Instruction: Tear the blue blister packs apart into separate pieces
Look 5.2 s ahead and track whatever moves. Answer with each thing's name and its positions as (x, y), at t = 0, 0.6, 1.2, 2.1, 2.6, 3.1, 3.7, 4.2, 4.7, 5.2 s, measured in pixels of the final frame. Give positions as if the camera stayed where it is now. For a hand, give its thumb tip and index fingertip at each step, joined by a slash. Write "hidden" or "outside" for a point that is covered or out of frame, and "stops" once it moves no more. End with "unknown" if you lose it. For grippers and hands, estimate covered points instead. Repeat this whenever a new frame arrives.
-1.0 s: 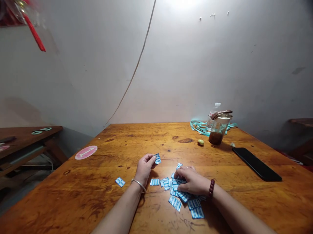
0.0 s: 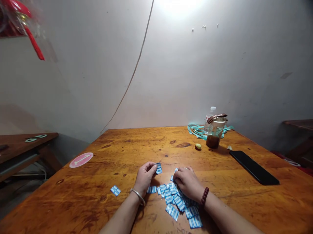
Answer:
small stack of blue blister packs: (158, 168) (159, 168) (160, 169) (162, 171) (166, 175) (169, 179) (169, 180) (164, 173) (170, 174) (169, 174)
blue blister pack piece: hidden hidden hidden (173, 182) (176, 175) hidden hidden (170, 172) stops
left hand: (158, 165)/(158, 168) (159, 165)/(159, 168) (160, 166)/(160, 169) (162, 168)/(162, 171) (165, 172)/(164, 174) (170, 178)/(170, 179) (169, 181)/(170, 185) (164, 168)/(162, 172) (169, 171)/(169, 174) (169, 173)/(169, 174)
right hand: (177, 178)/(174, 182) (178, 190)/(171, 186) (179, 171)/(178, 173) (176, 182)/(171, 180) (174, 173)/(169, 175) (173, 174)/(167, 171) (174, 179)/(164, 177) (171, 171)/(174, 175) (170, 172)/(175, 176) (170, 174)/(174, 177)

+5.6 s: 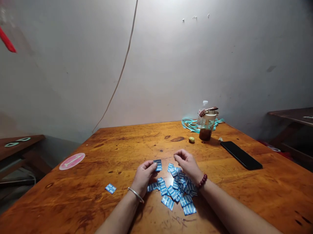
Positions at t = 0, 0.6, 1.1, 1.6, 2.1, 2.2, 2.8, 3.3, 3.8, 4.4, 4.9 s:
small stack of blue blister packs: (158, 165) (154, 163) (155, 164) (155, 164) (157, 166) (158, 166) (161, 169) (163, 170) (164, 170) (157, 165) (155, 163)
blue blister pack piece: hidden hidden (174, 170) (175, 166) (169, 163) (169, 162) (165, 166) (164, 167) (164, 167) (157, 162) (154, 159)
left hand: (158, 164)/(158, 165) (154, 162)/(154, 163) (155, 162)/(154, 163) (155, 163)/(155, 164) (157, 164)/(157, 166) (158, 164)/(158, 166) (163, 167)/(162, 168) (164, 167)/(163, 170) (163, 168)/(165, 170) (157, 164)/(157, 166) (154, 162)/(154, 164)
right hand: (175, 157)/(174, 159) (176, 164)/(172, 161) (176, 173)/(176, 174) (178, 165)/(175, 164) (173, 164)/(174, 166) (170, 165)/(172, 165) (165, 168)/(169, 175) (166, 166)/(168, 170) (167, 166)/(168, 170) (178, 156)/(177, 158) (179, 169)/(180, 167)

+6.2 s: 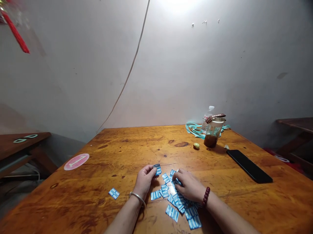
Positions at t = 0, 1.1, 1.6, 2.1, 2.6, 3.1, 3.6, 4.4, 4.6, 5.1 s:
small stack of blue blister packs: (157, 170) (167, 178) (166, 177) (167, 177) (167, 178) (168, 177) (169, 178) (168, 178) stops
left hand: (157, 167)/(157, 170) (167, 174)/(167, 177) (166, 173)/(164, 176) (165, 173)/(164, 177) (167, 173)/(165, 177) (167, 175)/(167, 177) (168, 176)/(170, 179) (168, 173)/(172, 176) (167, 174)/(169, 176) (167, 174)/(169, 178)
right hand: (179, 185)/(174, 181) (171, 173)/(171, 178) (171, 172)/(173, 176) (171, 174)/(172, 176) (172, 175)/(173, 177) (172, 175)/(173, 176) (173, 176)/(175, 179) (173, 175)/(172, 178) (172, 176)/(171, 179) (172, 179)/(165, 176)

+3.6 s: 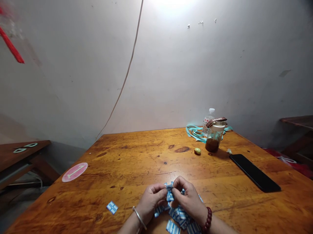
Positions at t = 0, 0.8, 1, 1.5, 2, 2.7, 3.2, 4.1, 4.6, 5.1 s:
left hand: (168, 189)/(170, 191) (168, 187)/(172, 189) (167, 187)/(169, 188) (167, 187)/(169, 191) (167, 187)/(169, 189) (169, 191)/(168, 192) (167, 186)/(166, 189) (167, 185)/(165, 189) (168, 189)/(168, 191) (166, 190)/(164, 188)
right hand: (173, 188)/(175, 192) (173, 188)/(172, 191) (172, 189)/(171, 193) (172, 193)/(165, 190) (172, 185)/(170, 185) (171, 186)/(169, 186) (171, 185)/(172, 189) (169, 189)/(170, 192) (170, 190)/(172, 193) (169, 189)/(170, 190)

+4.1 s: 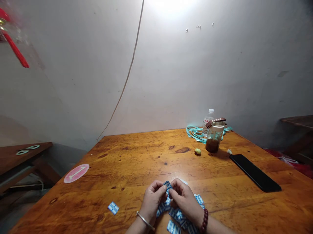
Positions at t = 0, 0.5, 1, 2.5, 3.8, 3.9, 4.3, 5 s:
small stack of blue blister packs: (167, 187) (168, 190) (167, 190) (169, 192) (158, 188) stops
pile of blue blister packs: (181, 216) (181, 216) (181, 216) (181, 216) (181, 216) (181, 216) (181, 216) (184, 223)
left hand: (167, 185)/(165, 189) (169, 189)/(168, 191) (166, 190)/(164, 188) (170, 193)/(169, 200) (140, 172)/(140, 169) (141, 172)/(142, 170) (143, 173)/(144, 170) (157, 182)/(159, 178)
right hand: (169, 189)/(170, 192) (170, 190)/(172, 193) (170, 189)/(170, 190) (172, 191)/(172, 192) (160, 184)/(157, 184) (160, 184)/(157, 184) (167, 184)/(165, 181) (197, 217)/(191, 193)

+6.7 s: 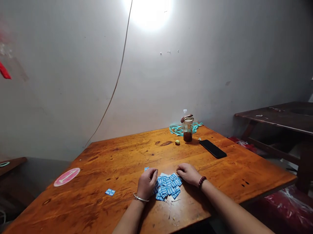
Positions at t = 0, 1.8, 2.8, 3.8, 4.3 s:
blue blister pack piece: hidden hidden (172, 173) (165, 164) (160, 166)
left hand: (158, 171)/(160, 172) (159, 164)/(161, 167) (152, 163)/(152, 163) (155, 165)/(155, 163) (160, 167)/(160, 167)
right hand: (179, 170)/(178, 173) (162, 166)/(161, 168) (173, 177)/(170, 175) (166, 164)/(163, 160) (163, 164)/(160, 165)

